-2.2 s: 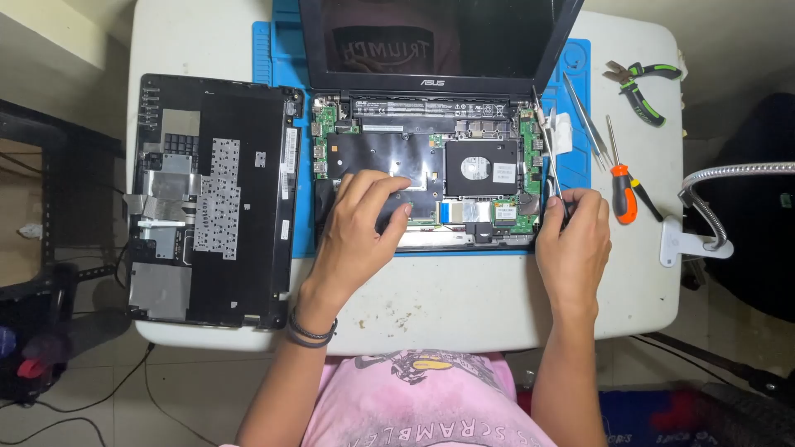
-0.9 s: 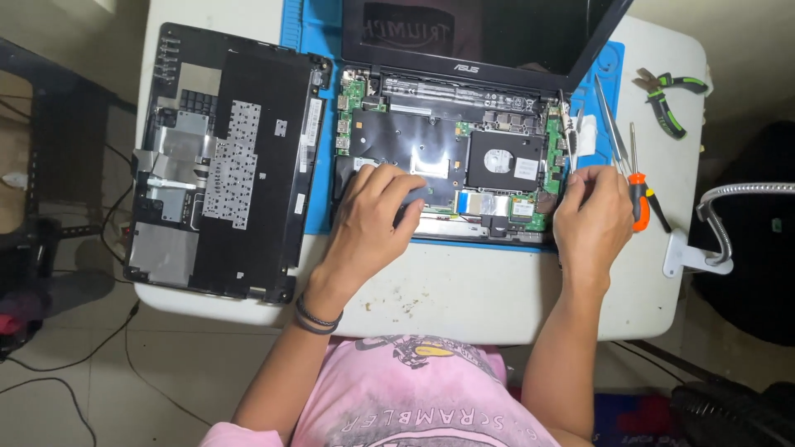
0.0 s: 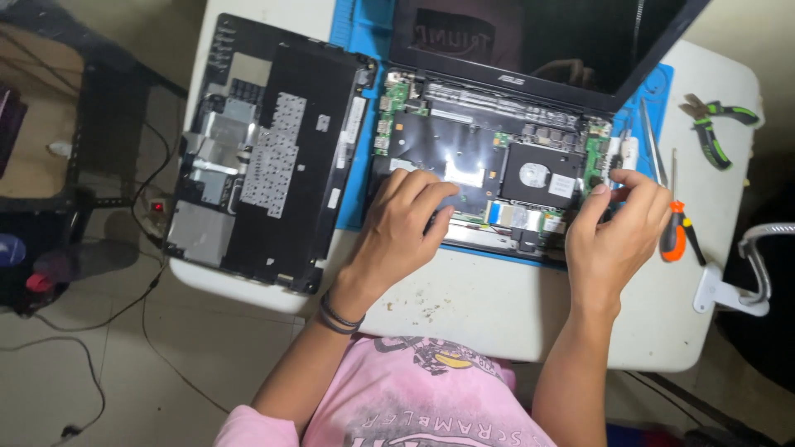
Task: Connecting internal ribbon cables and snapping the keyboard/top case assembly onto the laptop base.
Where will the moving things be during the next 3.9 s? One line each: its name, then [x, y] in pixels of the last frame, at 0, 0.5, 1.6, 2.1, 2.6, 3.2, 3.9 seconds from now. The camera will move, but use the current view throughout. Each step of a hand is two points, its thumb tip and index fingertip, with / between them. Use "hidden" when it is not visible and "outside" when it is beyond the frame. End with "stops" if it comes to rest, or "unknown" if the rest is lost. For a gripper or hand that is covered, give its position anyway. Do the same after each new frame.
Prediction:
black laptop keyboard top case: [271, 154] [271, 154] [296, 147] [344, 163] [530, 184] [606, 131] [545, 122]
slim precision screwdriver: [612, 186] [612, 220] stops
left hand: [447, 206]/[457, 192] [324, 196]/[321, 183] [339, 210]/[336, 203] [361, 240]/[367, 272] [426, 291]/[455, 302] [518, 143]/[525, 130] [478, 109]/[474, 99]
right hand: [608, 193]/[614, 182] [363, 159]/[353, 150] [348, 175]/[357, 166] [398, 216]/[403, 189] [553, 227]/[556, 204] [680, 162]/[711, 135] [627, 166]/[643, 116]

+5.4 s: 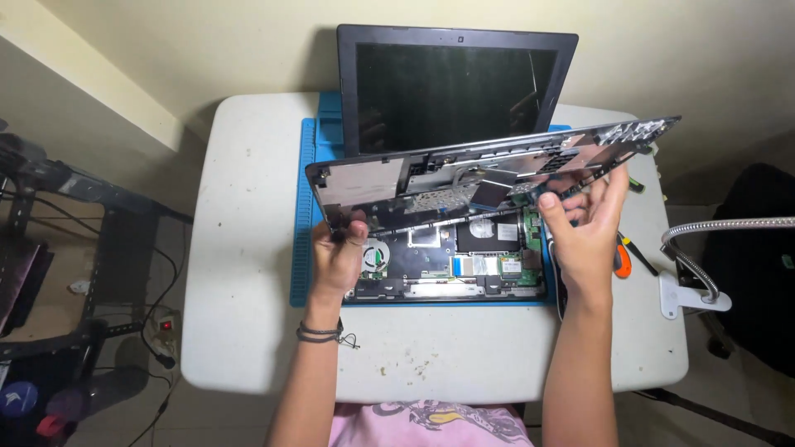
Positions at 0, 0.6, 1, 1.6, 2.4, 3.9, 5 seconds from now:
black laptop keyboard top case: [478, 178] [481, 161] [463, 222] [450, 217] [473, 271] [471, 333] [474, 342]
left hand: [361, 220]/[366, 223] [371, 175]/[365, 161] [310, 204]/[318, 141] [337, 200]/[330, 143] [351, 281]/[323, 264] [355, 317]/[347, 322] [348, 320]/[352, 323]
right hand: [543, 193]/[619, 154] [569, 168]/[586, 160] [557, 201]/[580, 201] [560, 229]/[567, 193] [587, 290]/[588, 272] [445, 272]/[444, 265] [447, 270]/[445, 264]

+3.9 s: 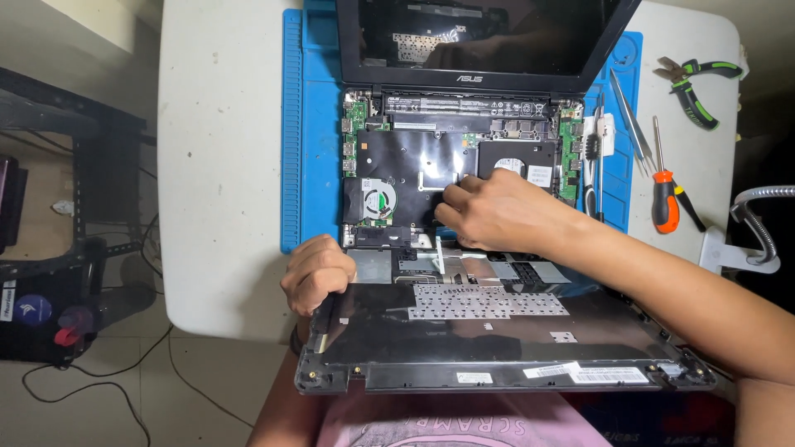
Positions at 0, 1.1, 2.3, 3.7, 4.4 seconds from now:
wide ribbon cable with blue tip: [472, 264] [472, 264] [472, 264] [460, 253] [457, 248]
right hand: [462, 224]/[462, 217] [464, 222]/[462, 214] [458, 221]/[444, 212] [457, 248]/[460, 240] [459, 240]/[472, 234]

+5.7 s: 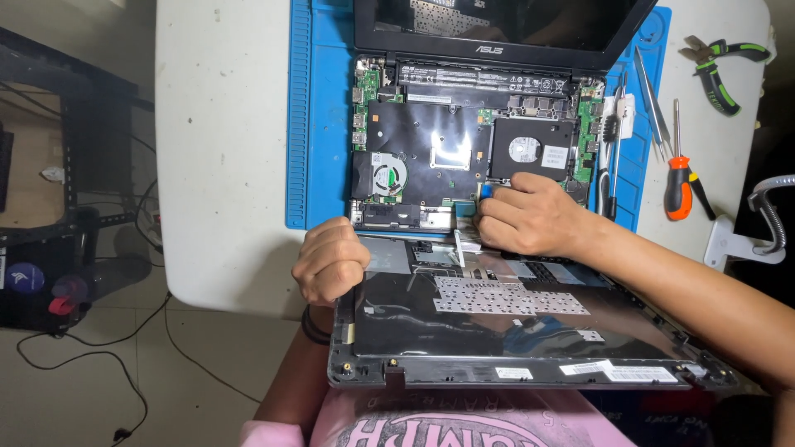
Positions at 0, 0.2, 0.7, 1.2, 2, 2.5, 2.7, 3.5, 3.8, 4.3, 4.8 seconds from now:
left hand: [365, 272]/[360, 278] [361, 271]/[359, 278] [362, 264]/[360, 277] [362, 267]/[360, 276] [363, 267]/[363, 277] [363, 265]/[363, 276] [364, 266]/[362, 276] [362, 258]/[363, 273] stops

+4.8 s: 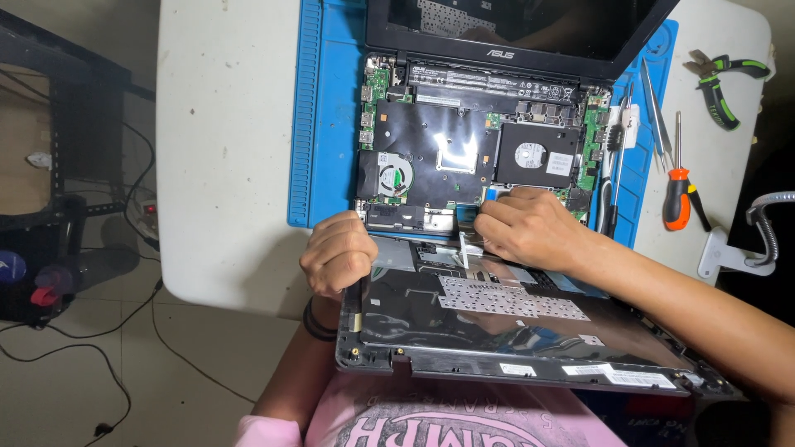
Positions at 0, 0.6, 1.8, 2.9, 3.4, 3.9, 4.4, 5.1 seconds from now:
black laptop keyboard top case: [519, 315] [519, 313] [519, 316] [518, 317] [519, 317] [514, 316] [508, 318] [501, 324]
left hand: [368, 254]/[365, 272] [368, 254]/[367, 271] [367, 255]/[366, 270] [367, 253]/[366, 266] [374, 243]/[370, 267] [369, 240]/[365, 264] [367, 249]/[358, 270] [363, 276]/[361, 272]
right hand: [483, 230]/[496, 233] [479, 236]/[491, 232] [489, 226]/[496, 237] [492, 229]/[495, 228] [493, 232]/[494, 235] [494, 232]/[494, 233] [490, 232]/[491, 215] [483, 217]/[481, 218]

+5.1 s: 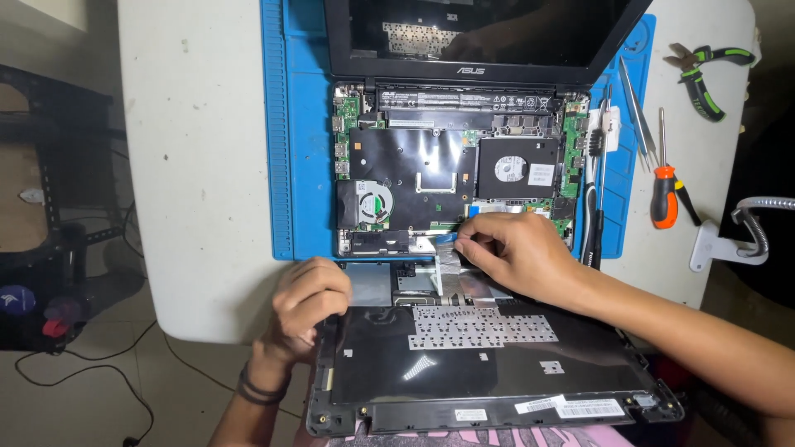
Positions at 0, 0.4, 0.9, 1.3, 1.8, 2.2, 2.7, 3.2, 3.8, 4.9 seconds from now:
left hand: [338, 325]/[342, 311] [341, 255]/[347, 228] [430, 238]/[439, 229] [434, 226]/[435, 226] [436, 228]/[420, 237] stops
right hand: [463, 239]/[461, 239] [467, 245]/[458, 237] [470, 236]/[473, 247] [464, 239]/[472, 249] [465, 239]/[475, 249] [469, 253]/[473, 254] [464, 254]/[463, 254] [462, 261]/[456, 259] [472, 262]/[481, 265] [468, 265]/[481, 268]

